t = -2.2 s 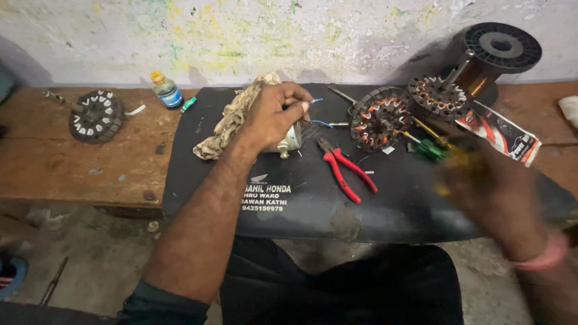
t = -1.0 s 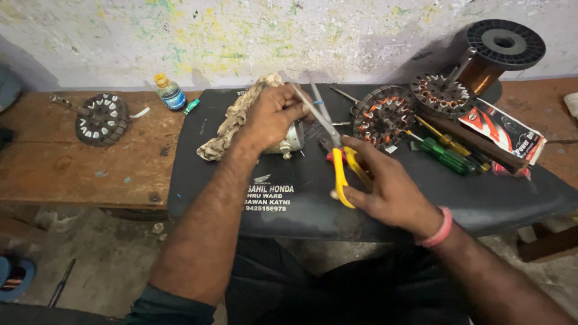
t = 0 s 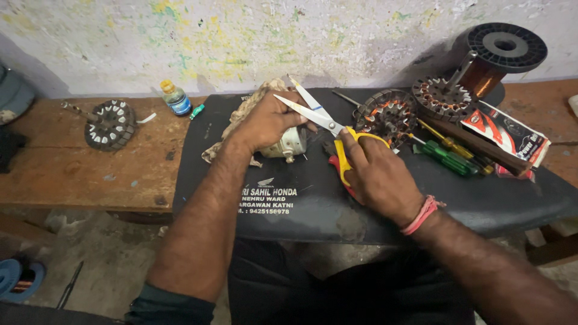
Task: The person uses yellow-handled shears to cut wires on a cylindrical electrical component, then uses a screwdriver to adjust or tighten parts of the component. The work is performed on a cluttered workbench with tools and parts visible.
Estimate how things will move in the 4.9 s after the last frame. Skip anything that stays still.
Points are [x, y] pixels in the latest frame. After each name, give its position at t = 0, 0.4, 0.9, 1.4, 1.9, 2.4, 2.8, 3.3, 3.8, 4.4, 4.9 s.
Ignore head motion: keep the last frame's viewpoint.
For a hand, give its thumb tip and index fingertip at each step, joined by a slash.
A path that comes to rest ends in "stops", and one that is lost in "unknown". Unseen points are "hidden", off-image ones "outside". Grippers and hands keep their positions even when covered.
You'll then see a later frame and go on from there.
yellow-handled scissors: [340, 134] [339, 136] [335, 147] [343, 147] [343, 150] [342, 157] [368, 140] [371, 151] [365, 156] [368, 154] [371, 154]
left hand: [307, 119]/[315, 113] [305, 116]/[315, 113] [305, 114]/[310, 113] [305, 115]/[312, 111] [307, 115]/[308, 116] [308, 115]/[309, 115] [310, 115]/[320, 103] [285, 108]/[293, 82] [294, 123]/[305, 114] [305, 126]/[310, 122] [304, 110]/[304, 101]
right hand: [347, 174]/[344, 131] [342, 178]/[339, 138] [340, 189]/[344, 143] [351, 185]/[350, 153] [351, 186]/[356, 160] [351, 197]/[345, 158] [398, 166]/[374, 148] [363, 193]/[382, 145] [359, 200]/[374, 154] [364, 197]/[378, 156] [369, 198]/[379, 153]

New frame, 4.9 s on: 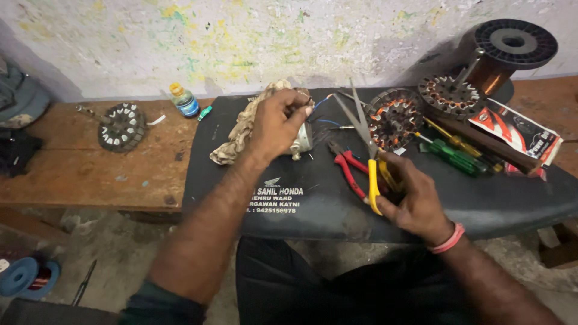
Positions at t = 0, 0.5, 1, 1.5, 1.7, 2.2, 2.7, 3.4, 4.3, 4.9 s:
yellow-handled scissors: [374, 153] [335, 150] [333, 147] [335, 148] [336, 147] [340, 149] [387, 150] [428, 138] [352, 152] [334, 148]
left hand: [308, 110]/[307, 102] [306, 114]/[305, 105] [309, 116]/[307, 108] [308, 119]/[306, 111] [308, 119]/[306, 111] [309, 118]/[308, 110] [315, 99]/[314, 97] [312, 118]/[304, 112] [306, 125]/[304, 116] [307, 122]/[304, 115]
right hand: [372, 197]/[382, 152] [329, 197]/[341, 152] [331, 190]/[341, 149] [340, 189]/[343, 150] [344, 186]/[348, 155] [348, 185]/[351, 154] [388, 185]/[394, 145] [414, 169]/[432, 133] [359, 201]/[365, 154] [338, 189]/[339, 149]

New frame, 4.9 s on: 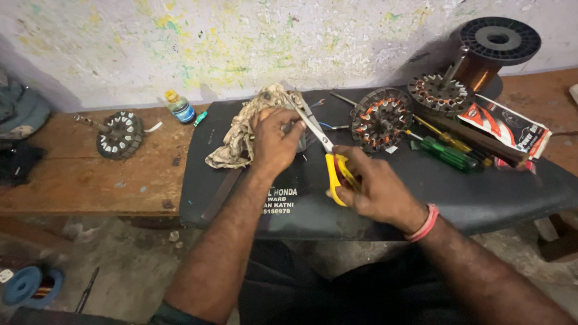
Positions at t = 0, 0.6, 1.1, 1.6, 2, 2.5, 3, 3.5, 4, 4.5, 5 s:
yellow-handled scissors: [331, 151] [332, 150] [336, 152] [417, 139] [408, 143] [410, 147] [389, 156] [337, 150] stops
cylindrical metal motor with wires: [294, 138] [295, 139] [296, 139] [289, 135] [273, 125] [273, 125] [278, 129] [291, 137] stops
left hand: [303, 125]/[301, 118] [302, 124]/[299, 118] [302, 124]/[301, 118] [311, 117]/[311, 115] [334, 119]/[334, 109] [314, 144]/[318, 133] [308, 126]/[310, 119] [303, 120]/[306, 113] stops
right hand: [336, 191]/[336, 152] [341, 188]/[341, 150] [346, 183]/[347, 152] [402, 170]/[423, 131] [397, 180]/[418, 137] [392, 187]/[417, 141] [388, 193]/[397, 147] [343, 194]/[343, 149] [342, 192]/[337, 151] [343, 187]/[339, 147] [348, 185]/[346, 154]

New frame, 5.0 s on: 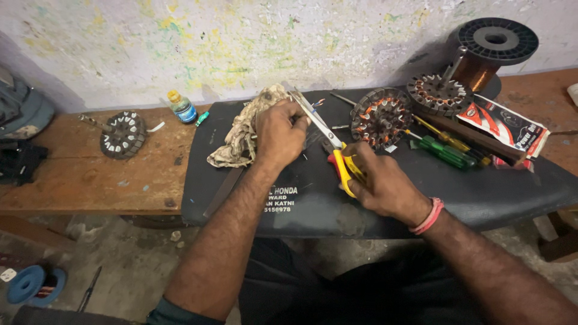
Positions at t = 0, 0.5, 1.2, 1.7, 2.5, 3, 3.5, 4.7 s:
yellow-handled scissors: [339, 149] [341, 148] [348, 149] [344, 144] [339, 139] [339, 139] [453, 130] [428, 130]
left hand: [307, 118]/[306, 114] [306, 117]/[305, 113] [306, 118]/[308, 109] [305, 121]/[310, 111] [306, 119]/[312, 111] [304, 119]/[308, 115] [307, 111]/[308, 104] [345, 177]/[358, 162]
right hand: [347, 182]/[346, 152] [350, 184]/[347, 144] [359, 195]/[361, 144] [354, 186]/[354, 139] [349, 178]/[347, 134] [348, 172]/[346, 135] [430, 152]/[465, 117] [414, 164]/[433, 126]

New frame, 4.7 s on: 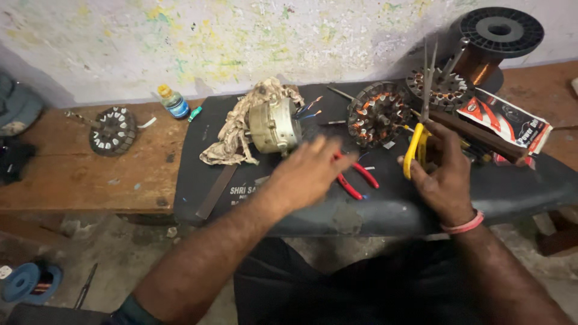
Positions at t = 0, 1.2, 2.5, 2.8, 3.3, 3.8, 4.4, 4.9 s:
yellow-handled scissors: [422, 126] [534, 144] [520, 147] stops
green sandpaper strip: hidden hidden hidden hidden hidden hidden [298, 147] [293, 164]
left hand: [337, 174]/[350, 159] [271, 82]/[271, 77] [294, 108]/[272, 105] [281, 106]/[269, 95] [276, 118]/[271, 100] [272, 113]/[271, 102] [260, 101]/[266, 104] [262, 100]/[263, 105]
right hand: [408, 161]/[427, 123] [540, 131]/[549, 130] [417, 151]/[420, 147] [413, 150]/[416, 142] [373, 142]/[368, 145] [297, 127]/[299, 123] [292, 128]/[299, 119] [288, 144]/[294, 145]

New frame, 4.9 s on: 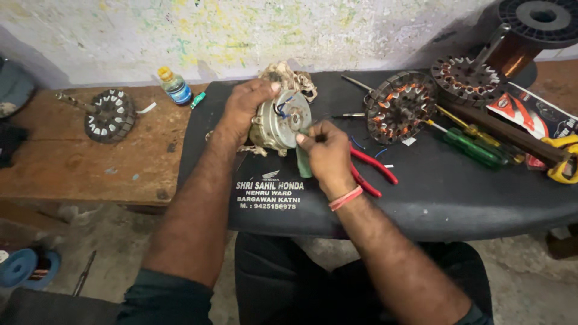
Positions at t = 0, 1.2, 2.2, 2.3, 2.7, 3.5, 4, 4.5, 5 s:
green sandpaper strip: [303, 159] [291, 165] [276, 160] [281, 167] [282, 155] [275, 159] [358, 120] [448, 78] [448, 78]
dirty beige rag: [289, 80] [289, 80] [289, 80] [289, 80] [289, 80] [289, 80] [289, 80] [289, 80] [237, 108]
left hand: [274, 88]/[275, 94] [271, 89]/[273, 95] [271, 89]/[274, 96] [271, 89]/[273, 96] [272, 90]/[271, 98] [273, 89]/[273, 95] [291, 92]/[288, 98] [283, 77]/[266, 74] [288, 156]/[280, 85]
right hand: [299, 137]/[306, 139] [303, 132]/[307, 137] [287, 133]/[293, 133] [288, 135]/[294, 134] [287, 132]/[297, 134] [290, 138]/[297, 133] [500, 82]/[522, 54] [453, 138]/[448, 123] [553, 120]/[554, 111]

